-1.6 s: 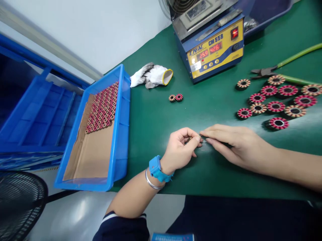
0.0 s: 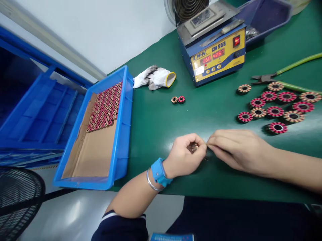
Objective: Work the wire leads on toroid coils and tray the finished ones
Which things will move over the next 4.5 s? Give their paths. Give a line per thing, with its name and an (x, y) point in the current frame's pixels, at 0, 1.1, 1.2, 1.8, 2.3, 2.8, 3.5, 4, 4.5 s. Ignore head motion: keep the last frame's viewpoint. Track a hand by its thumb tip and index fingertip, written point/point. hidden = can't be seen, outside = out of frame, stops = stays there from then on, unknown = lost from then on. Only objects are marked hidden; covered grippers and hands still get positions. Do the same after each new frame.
copper-wound toroid coil: (193, 147) (194, 150) (194, 151) hidden hidden hidden (195, 150) (196, 152) (195, 141)
left hand: (209, 147)/(204, 152) (210, 155)/(207, 162) (210, 150)/(206, 156) (210, 154)/(207, 161) (211, 148)/(204, 152) (213, 152)/(205, 155) (215, 149)/(207, 156) (214, 148)/(204, 156) (199, 140)/(197, 131)
right hand: (212, 144)/(212, 150) (207, 149)/(221, 160) (210, 150)/(216, 154) (208, 147)/(219, 159) (218, 152)/(210, 152) (215, 150)/(212, 154) (212, 148)/(216, 157) (219, 142)/(227, 152) (208, 142)/(205, 140)

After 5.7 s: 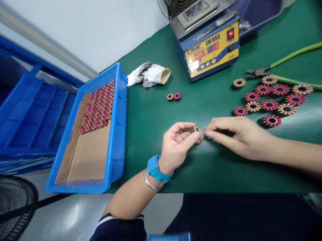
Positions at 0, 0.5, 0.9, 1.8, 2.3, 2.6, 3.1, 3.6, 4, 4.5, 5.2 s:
copper-wound toroid coil: (196, 130) (196, 132) (196, 132) (204, 134) (226, 129) (242, 125) (262, 112) stops
copper-wound toroid coil: (170, 96) (170, 96) (170, 96) (170, 96) (170, 96) (170, 96) (185, 117) (202, 137) (203, 138) (203, 137) (198, 129)
left hand: (203, 133)/(195, 126) (208, 138)/(197, 128) (204, 137)/(198, 128) (210, 142)/(206, 132) (172, 110)/(161, 104) (172, 102)/(167, 96) (189, 119)/(181, 115) (204, 146)/(201, 138) (208, 146)/(208, 135) (209, 143)/(207, 136) (210, 137)/(200, 127)
right hand: (209, 131)/(209, 137) (214, 119)/(218, 127) (216, 123)/(219, 131) (219, 128)/(222, 129) (215, 124)/(198, 118) (202, 158)/(190, 148) (205, 126)/(213, 95) (212, 142)/(201, 135) (211, 141)/(207, 143) (213, 136)/(211, 133) (212, 145)/(211, 146)

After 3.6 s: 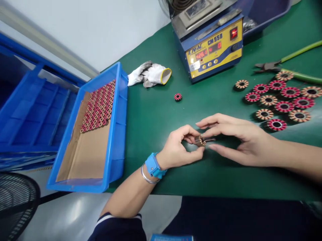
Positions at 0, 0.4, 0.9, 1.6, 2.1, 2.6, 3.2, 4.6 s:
copper-wound toroid coil: (201, 141) (202, 141) (202, 140) (198, 132) (200, 135) (198, 135) (202, 132) (202, 135)
left hand: (204, 149)/(201, 141) (208, 149)/(208, 138) (209, 147)/(206, 138) (210, 140)/(200, 130) (214, 146)/(203, 134) (208, 143)/(203, 130) (207, 139)/(202, 126) (208, 143)/(202, 133)
right hand: (211, 146)/(200, 139) (210, 144)/(207, 146) (212, 140)/(211, 137) (211, 148)/(211, 150) (207, 134)/(208, 138) (211, 128)/(210, 129) (206, 136)/(209, 138) (209, 133)/(212, 137)

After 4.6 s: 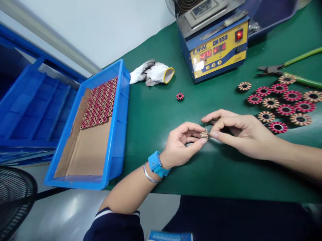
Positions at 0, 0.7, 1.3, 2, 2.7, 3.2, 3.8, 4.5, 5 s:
copper-wound toroid coil: (204, 135) (203, 133) (202, 135) (204, 138) (203, 136) (201, 142) (196, 146) (195, 146) (192, 143)
left hand: (210, 143)/(203, 133) (210, 143)/(204, 128) (208, 142)/(202, 131) (214, 148)/(205, 135) (214, 151)/(202, 133) (215, 150)/(205, 139) (208, 155)/(206, 150) (209, 148)/(205, 151) (207, 144)/(203, 147)
right hand: (211, 134)/(213, 137) (210, 133)/(209, 135) (211, 145)/(210, 145) (209, 136)/(211, 141) (221, 137)/(205, 138) (215, 141)/(210, 145) (215, 148)/(211, 150) (213, 144)/(212, 148) (210, 141)/(211, 147)

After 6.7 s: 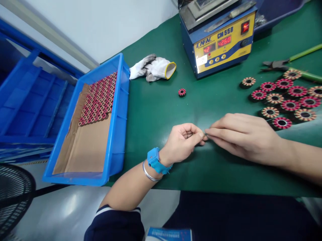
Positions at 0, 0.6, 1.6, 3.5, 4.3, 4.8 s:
copper-wound toroid coil: hidden (195, 142) (191, 138) hidden hidden (191, 136)
left hand: (212, 134)/(203, 138) (209, 141)/(206, 147) (209, 136)/(204, 141) unknown
right hand: (213, 136)/(205, 135) (211, 139)/(217, 145) (213, 139)/(208, 139) (194, 136)/(205, 137) (196, 134)/(213, 135) (209, 138)/(204, 129)

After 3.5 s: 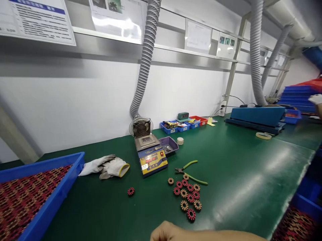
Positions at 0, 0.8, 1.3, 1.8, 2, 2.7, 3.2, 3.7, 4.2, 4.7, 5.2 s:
copper-wound toroid coil: hidden hidden outside outside (139, 238) (143, 240) outside (178, 200) stops
red-wound toroid coil: (131, 191) (131, 191) (131, 191) (131, 191) (131, 191) (131, 191) (131, 191) (131, 191) (131, 191) (142, 229) (146, 239)
right hand: outside outside outside/(147, 240) outside (159, 228)/(165, 239) outside (151, 234)/outside outside/(141, 220) outside outside/(148, 210) outside

